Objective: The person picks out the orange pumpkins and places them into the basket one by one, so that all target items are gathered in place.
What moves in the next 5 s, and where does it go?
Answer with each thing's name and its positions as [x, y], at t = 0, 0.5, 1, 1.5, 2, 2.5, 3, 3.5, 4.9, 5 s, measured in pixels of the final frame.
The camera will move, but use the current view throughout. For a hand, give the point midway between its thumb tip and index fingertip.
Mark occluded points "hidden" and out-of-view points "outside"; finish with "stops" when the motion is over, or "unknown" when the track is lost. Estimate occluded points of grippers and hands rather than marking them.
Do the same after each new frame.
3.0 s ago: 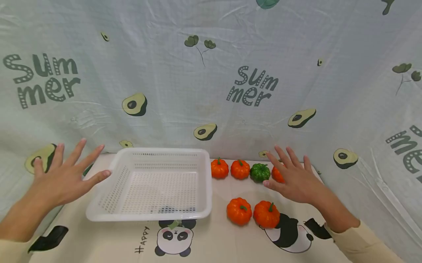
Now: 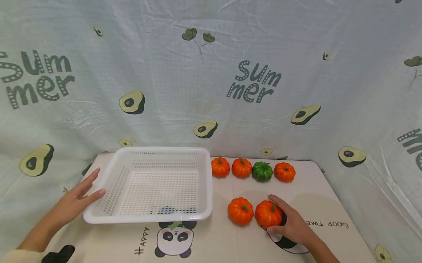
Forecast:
orange toy pumpkin: [268, 215] [269, 215] [270, 215] [269, 210] [264, 206] [259, 202] [247, 199] [234, 195] [197, 183] [195, 183]
right hand: [264, 210] [263, 214] [265, 215] [264, 209] [260, 205] [255, 202] [244, 199] [230, 195] [194, 184] [190, 184]

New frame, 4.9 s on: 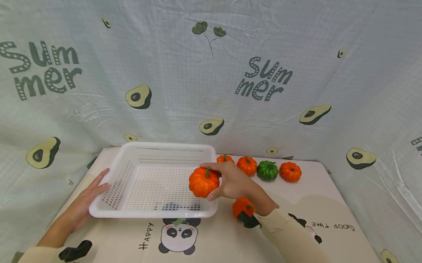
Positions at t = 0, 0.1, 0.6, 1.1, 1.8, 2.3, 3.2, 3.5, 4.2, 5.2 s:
orange toy pumpkin: [204, 182] [201, 181] [188, 178] [182, 176] [180, 170] [178, 166] [172, 164] stops
right hand: [200, 182] [196, 182] [183, 178] [177, 177] [176, 171] [174, 167] [169, 165] stops

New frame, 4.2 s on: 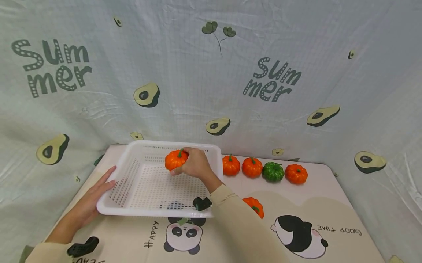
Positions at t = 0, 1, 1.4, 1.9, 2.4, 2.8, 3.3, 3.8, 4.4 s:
orange toy pumpkin: [176, 161] [176, 161] [175, 162] [172, 164] [171, 165] [170, 166] [170, 168] [170, 170] [170, 173]
right hand: [173, 162] [173, 162] [171, 163] [170, 165] [169, 165] [168, 166] [168, 169] stops

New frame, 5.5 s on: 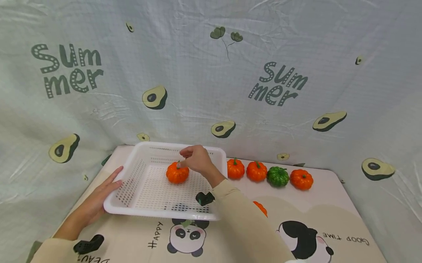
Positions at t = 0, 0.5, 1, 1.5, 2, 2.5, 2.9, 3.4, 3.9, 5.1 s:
orange toy pumpkin: [261, 209] [261, 209] [261, 209] [261, 209] [261, 209] [261, 209] [261, 209] [257, 216] [256, 215] [251, 207]
right hand: [175, 160] [182, 160] [195, 167] [213, 178] [232, 189] [249, 198] [255, 207] [251, 213] [251, 211] [246, 203]

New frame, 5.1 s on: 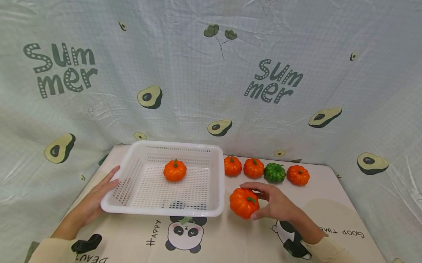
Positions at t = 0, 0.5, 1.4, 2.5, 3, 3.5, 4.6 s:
orange toy pumpkin: [244, 203] [240, 197] [231, 191] [218, 182] [212, 178] [207, 175] [201, 169]
right hand: [242, 200] [237, 194] [228, 189] [216, 181] [209, 177] [204, 174] [197, 167]

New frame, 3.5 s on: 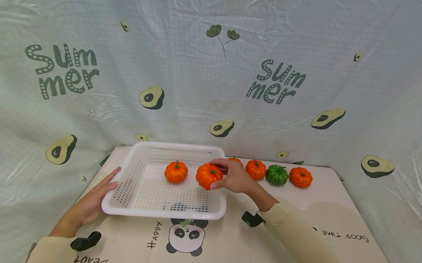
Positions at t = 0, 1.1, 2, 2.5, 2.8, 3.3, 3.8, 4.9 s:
orange toy pumpkin: [209, 177] [202, 170] [198, 163] [196, 163] [195, 164] [196, 167] [197, 168] [197, 172]
right hand: [206, 175] [199, 168] [196, 160] [193, 160] [193, 161] [193, 165] [194, 165] [194, 169]

